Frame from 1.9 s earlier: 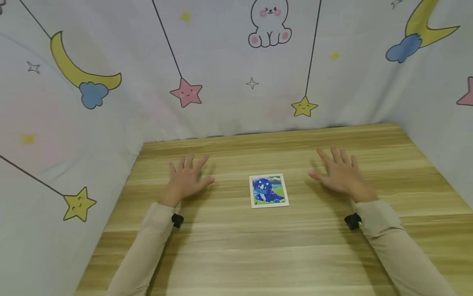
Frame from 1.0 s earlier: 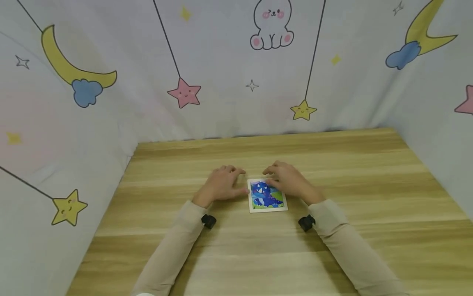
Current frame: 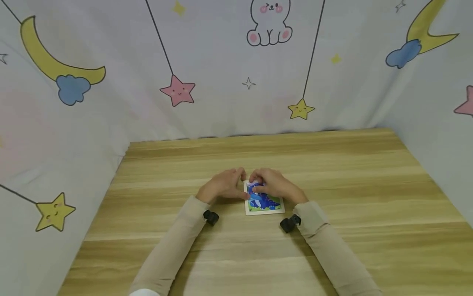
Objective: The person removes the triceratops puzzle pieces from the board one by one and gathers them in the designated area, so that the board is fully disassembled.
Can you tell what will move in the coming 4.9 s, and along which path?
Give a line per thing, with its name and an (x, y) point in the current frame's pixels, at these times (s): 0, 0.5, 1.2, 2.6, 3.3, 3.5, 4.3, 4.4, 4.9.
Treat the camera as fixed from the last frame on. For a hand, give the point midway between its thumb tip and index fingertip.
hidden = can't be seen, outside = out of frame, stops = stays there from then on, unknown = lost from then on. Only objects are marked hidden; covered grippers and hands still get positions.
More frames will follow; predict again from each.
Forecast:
blue and pink puzzle piece: (252, 188) (252, 188) (251, 187) (249, 186) (276, 178) (284, 179) (294, 183) (293, 183) hidden
right hand: (248, 186) (245, 185) (246, 184) (248, 182) (269, 173) (276, 174) (287, 176) (286, 175) (258, 180)

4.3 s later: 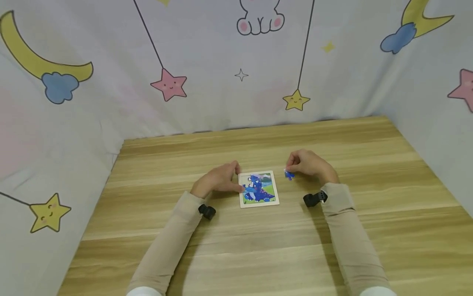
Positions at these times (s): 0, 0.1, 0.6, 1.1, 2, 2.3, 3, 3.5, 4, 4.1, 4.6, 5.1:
right hand: (283, 169) (282, 168) (254, 174) (252, 176) (254, 173) (253, 173) (252, 174) (253, 173) (254, 175) (254, 176) (253, 173) (251, 173)

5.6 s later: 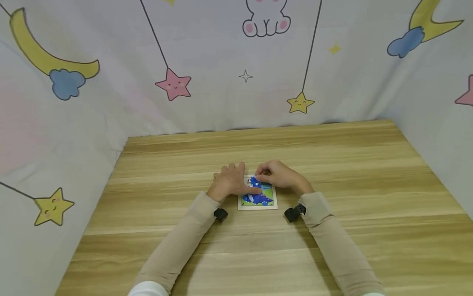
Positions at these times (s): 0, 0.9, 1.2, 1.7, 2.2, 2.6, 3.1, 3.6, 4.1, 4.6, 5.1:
blue and white puzzle piece: (254, 182) (254, 181) (254, 182) (265, 177) (261, 177) (276, 170) (303, 174) (304, 176) stops
left hand: (248, 180) (248, 178) (250, 180) (251, 183) (250, 184) (246, 183) (239, 184) stops
right hand: (251, 177) (253, 177) (252, 178) (261, 175) (259, 176) (274, 167) (299, 169) (302, 172) (300, 173) (298, 170) (273, 172)

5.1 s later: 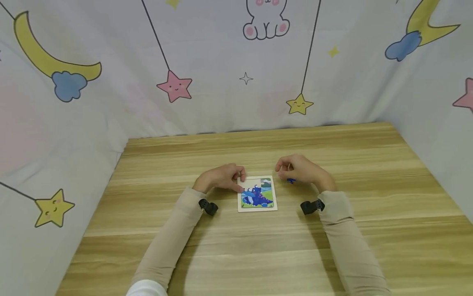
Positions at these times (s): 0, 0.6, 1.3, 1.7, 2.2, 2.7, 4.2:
square wooden puzzle board: (257, 194) (251, 195) (250, 196) (251, 196) (251, 196) (250, 196) (250, 187)
grey-green mountain puzzle piece: (266, 183) (260, 185) (261, 184) (281, 171) (319, 170) (324, 175) (323, 175)
left hand: (239, 185) (234, 189) (244, 195) (245, 195) (246, 196) (245, 194) (227, 194)
right hand: (273, 172) (258, 184) (257, 182) (277, 167) (315, 165) (318, 171) (240, 176)

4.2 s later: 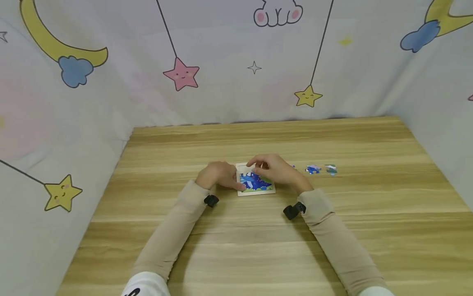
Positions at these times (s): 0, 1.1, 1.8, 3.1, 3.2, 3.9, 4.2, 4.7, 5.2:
light blue puzzle piece: (246, 178) (245, 177) (245, 177) (247, 175) (249, 174) (296, 180) stops
right hand: (246, 168) (242, 176) (242, 175) (244, 172) (247, 169) (292, 175) (293, 176) (283, 172) (252, 174)

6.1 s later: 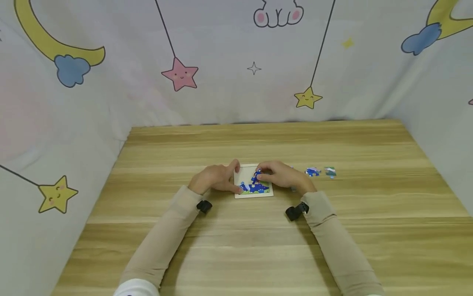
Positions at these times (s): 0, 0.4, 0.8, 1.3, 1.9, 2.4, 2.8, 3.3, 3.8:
dark blue puzzle piece: (256, 177) (266, 171) (288, 162) (311, 177) (320, 184) (317, 185) (317, 185) hidden hidden
right hand: (252, 177) (263, 170) (282, 159) (303, 172) (311, 177) (310, 176) (292, 163) (263, 176) (261, 179)

